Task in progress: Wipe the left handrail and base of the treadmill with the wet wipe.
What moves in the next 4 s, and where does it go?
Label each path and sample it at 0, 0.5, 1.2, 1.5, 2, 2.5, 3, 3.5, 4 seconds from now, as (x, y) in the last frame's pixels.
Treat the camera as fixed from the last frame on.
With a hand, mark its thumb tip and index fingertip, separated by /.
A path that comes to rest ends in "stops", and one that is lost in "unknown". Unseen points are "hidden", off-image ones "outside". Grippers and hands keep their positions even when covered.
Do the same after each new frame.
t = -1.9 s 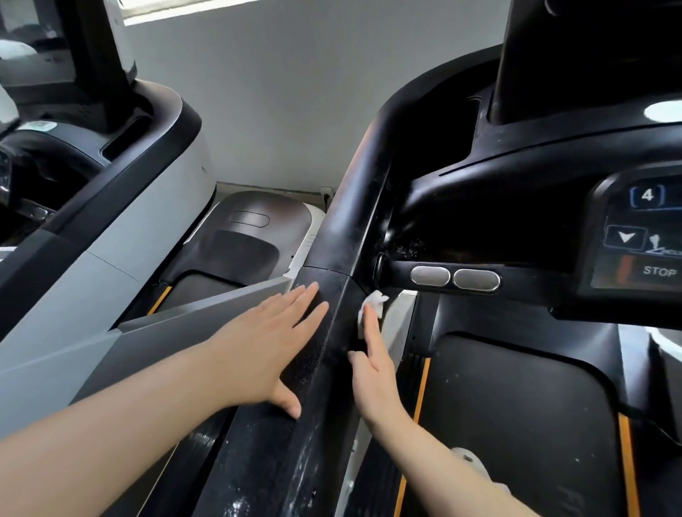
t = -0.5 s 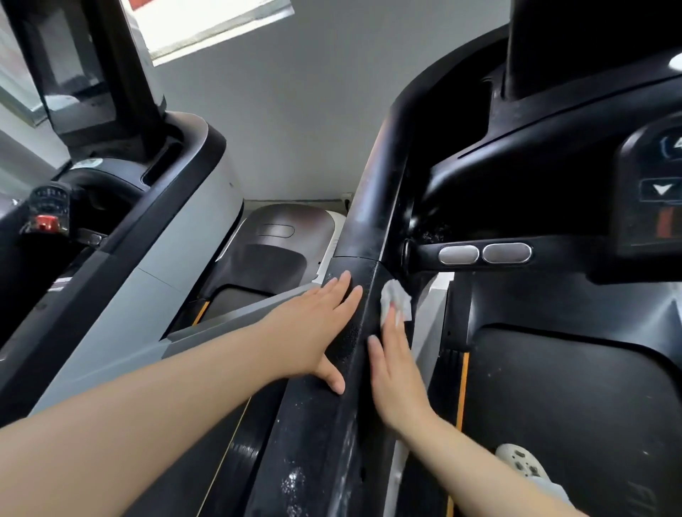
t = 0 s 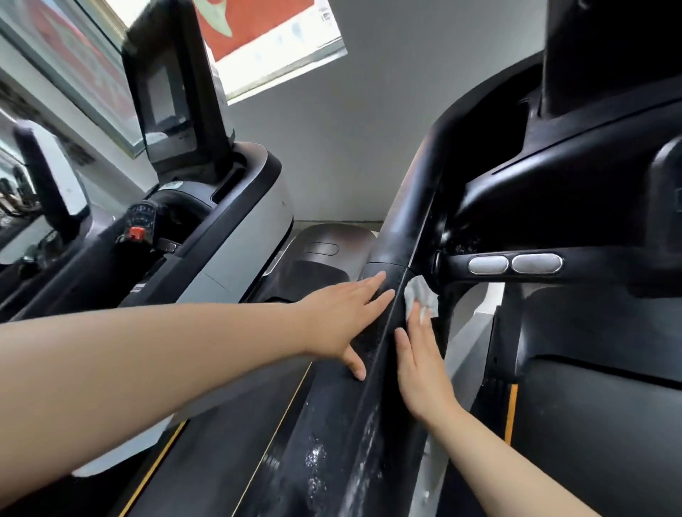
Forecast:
white wet wipe: (420, 295) (411, 312) (416, 315) (448, 324) (424, 322) (430, 300) (456, 321) (452, 326) (424, 326)
left hand: (374, 376)/(396, 279) (370, 368)/(394, 274) (362, 370)/(392, 266) (359, 371)/(396, 268) (356, 367)/(398, 267) (356, 368)/(400, 269) (361, 369)/(401, 270) (359, 370)/(399, 271) (356, 370)/(397, 269)
right hand: (396, 325)/(414, 290) (407, 357)/(402, 309) (396, 362)/(411, 316) (424, 337)/(432, 310) (408, 360)/(405, 313) (409, 333)/(425, 290) (439, 320)/(441, 308) (438, 326)/(443, 317) (397, 362)/(418, 319)

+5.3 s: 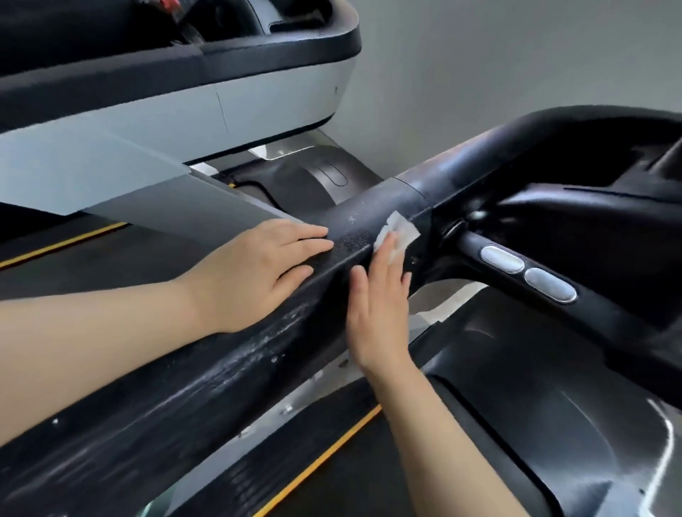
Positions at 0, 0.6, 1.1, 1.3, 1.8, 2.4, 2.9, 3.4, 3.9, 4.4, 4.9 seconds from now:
white wet wipe: (397, 231) (404, 217) (393, 240) (301, 299) (332, 298) (375, 315) (352, 293) (352, 295) (322, 312) (363, 310) (350, 322)
left hand: (313, 263)/(326, 245) (305, 263)/(325, 249) (286, 255)/(323, 245) (290, 258)/(325, 248) (290, 261)/(324, 246) (288, 263)/(319, 248) (300, 258)/(323, 246) stops
right hand: (359, 259)/(396, 226) (368, 235)/(400, 209) (348, 254)/(390, 230) (241, 365)/(304, 306) (281, 324)/(334, 287) (385, 312)/(381, 303) (346, 302)/(372, 276) (316, 293)/(373, 276) (258, 335)/(324, 294) (344, 311)/(355, 294) (327, 314)/(351, 299)

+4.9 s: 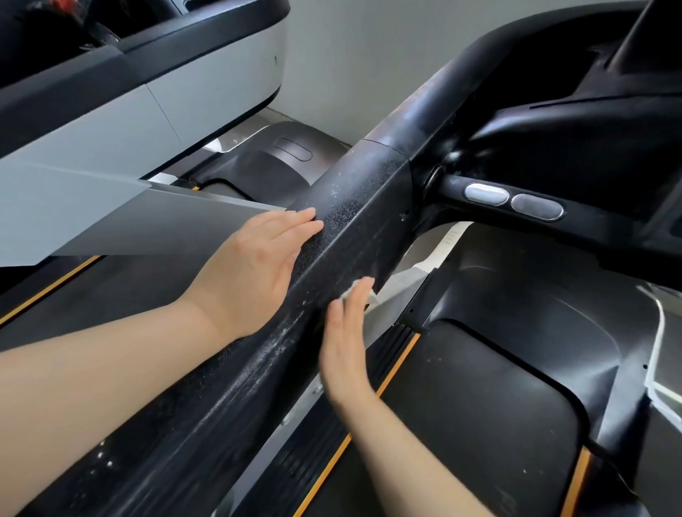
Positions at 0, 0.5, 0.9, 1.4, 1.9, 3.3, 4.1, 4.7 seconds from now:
white wet wipe: (357, 292) (322, 343) (383, 268) (373, 251) (347, 282) (357, 233) (317, 297) (207, 417)
left hand: (290, 244)/(311, 225) (294, 242)/(312, 223) (292, 242)/(310, 223) (290, 243)/(312, 223) (290, 243)/(310, 224) (289, 239)/(309, 225) (217, 342)/(253, 311) (214, 330)/(256, 299)
right hand: (334, 291)/(352, 270) (324, 349)/(338, 308) (389, 262)/(390, 257) (375, 253)/(368, 243) (353, 282)/(343, 267) (360, 244)/(361, 222) (318, 302)/(315, 288) (204, 412)/(199, 403)

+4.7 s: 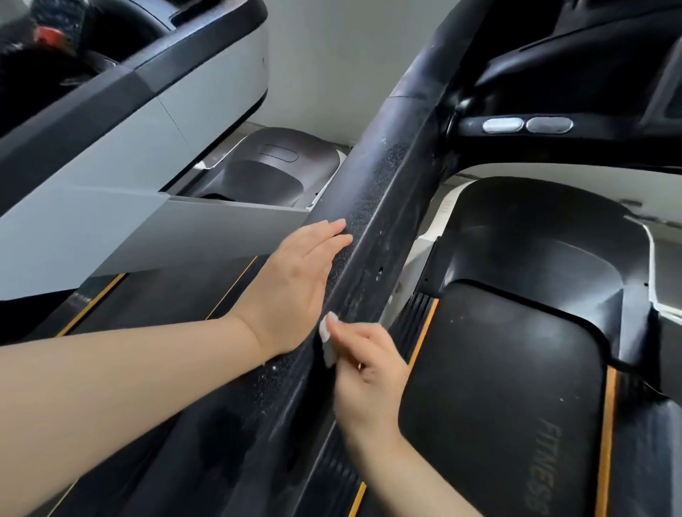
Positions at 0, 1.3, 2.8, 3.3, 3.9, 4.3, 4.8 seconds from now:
white wet wipe: (327, 336) (326, 380) (409, 246) (405, 192) (401, 264) (387, 295) (378, 323)
left hand: (323, 258)/(342, 235) (321, 258)/(341, 233) (373, 215)/(369, 187) stops
right hand: (325, 332)/(317, 326) (323, 390)/(326, 366) (417, 246)/(413, 238) (411, 202)/(408, 179) (404, 263)/(396, 256) (390, 298)/(392, 278) (385, 330)/(383, 318)

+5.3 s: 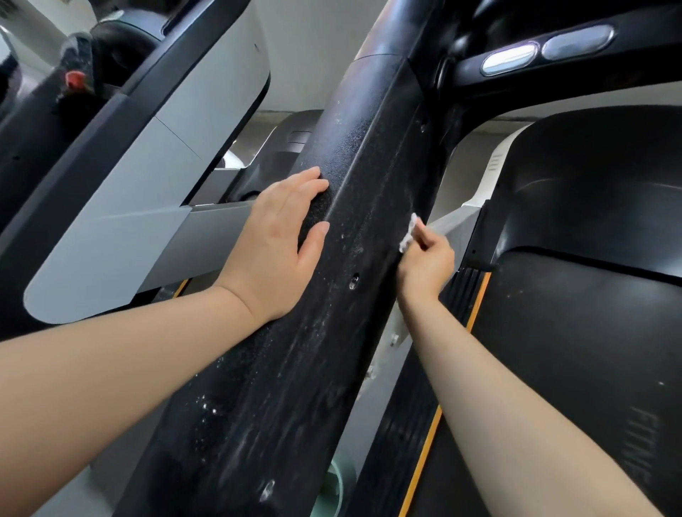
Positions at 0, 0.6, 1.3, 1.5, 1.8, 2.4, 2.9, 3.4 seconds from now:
white wet wipe: (409, 231) (346, 174) (367, 83) (328, 167) (339, 135) (400, 17) (387, 13) outside
left hand: (325, 220)/(324, 182) (261, 208)/(272, 177) (285, 310)/(281, 224) (279, 235)/(282, 206) (312, 205)/(312, 121) (338, 157)/(337, 75) (338, 157)/(334, 87) (339, 153)/(333, 98)
right hand: (412, 234)/(416, 218) (354, 177)/(341, 166) (390, 83)/(370, 90) (363, 177)/(327, 169) (368, 156)/(338, 135) (418, 11)/(409, 16) (381, 18)/(388, 12) (382, 21)/(390, 10)

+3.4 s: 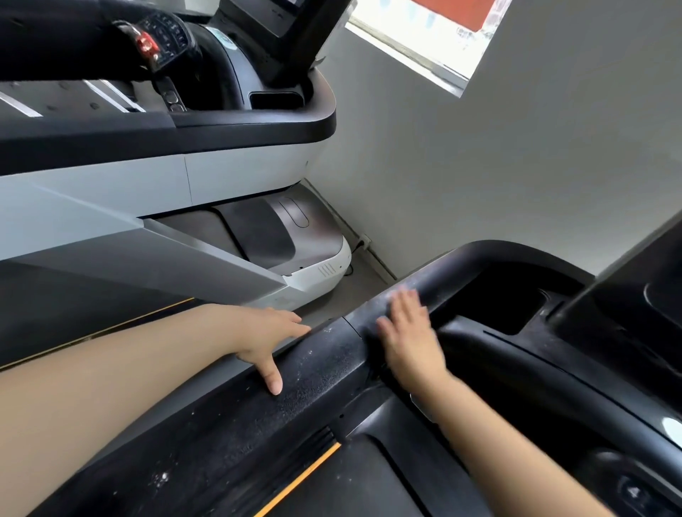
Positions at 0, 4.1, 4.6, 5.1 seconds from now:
white wet wipe: (393, 294) outside outside (139, 490)
left hand: (283, 387)/(315, 319) outside outside outside/(44, 491)
right hand: (377, 318)/(391, 291) outside/(74, 505) outside/(108, 500) outside/(152, 457)

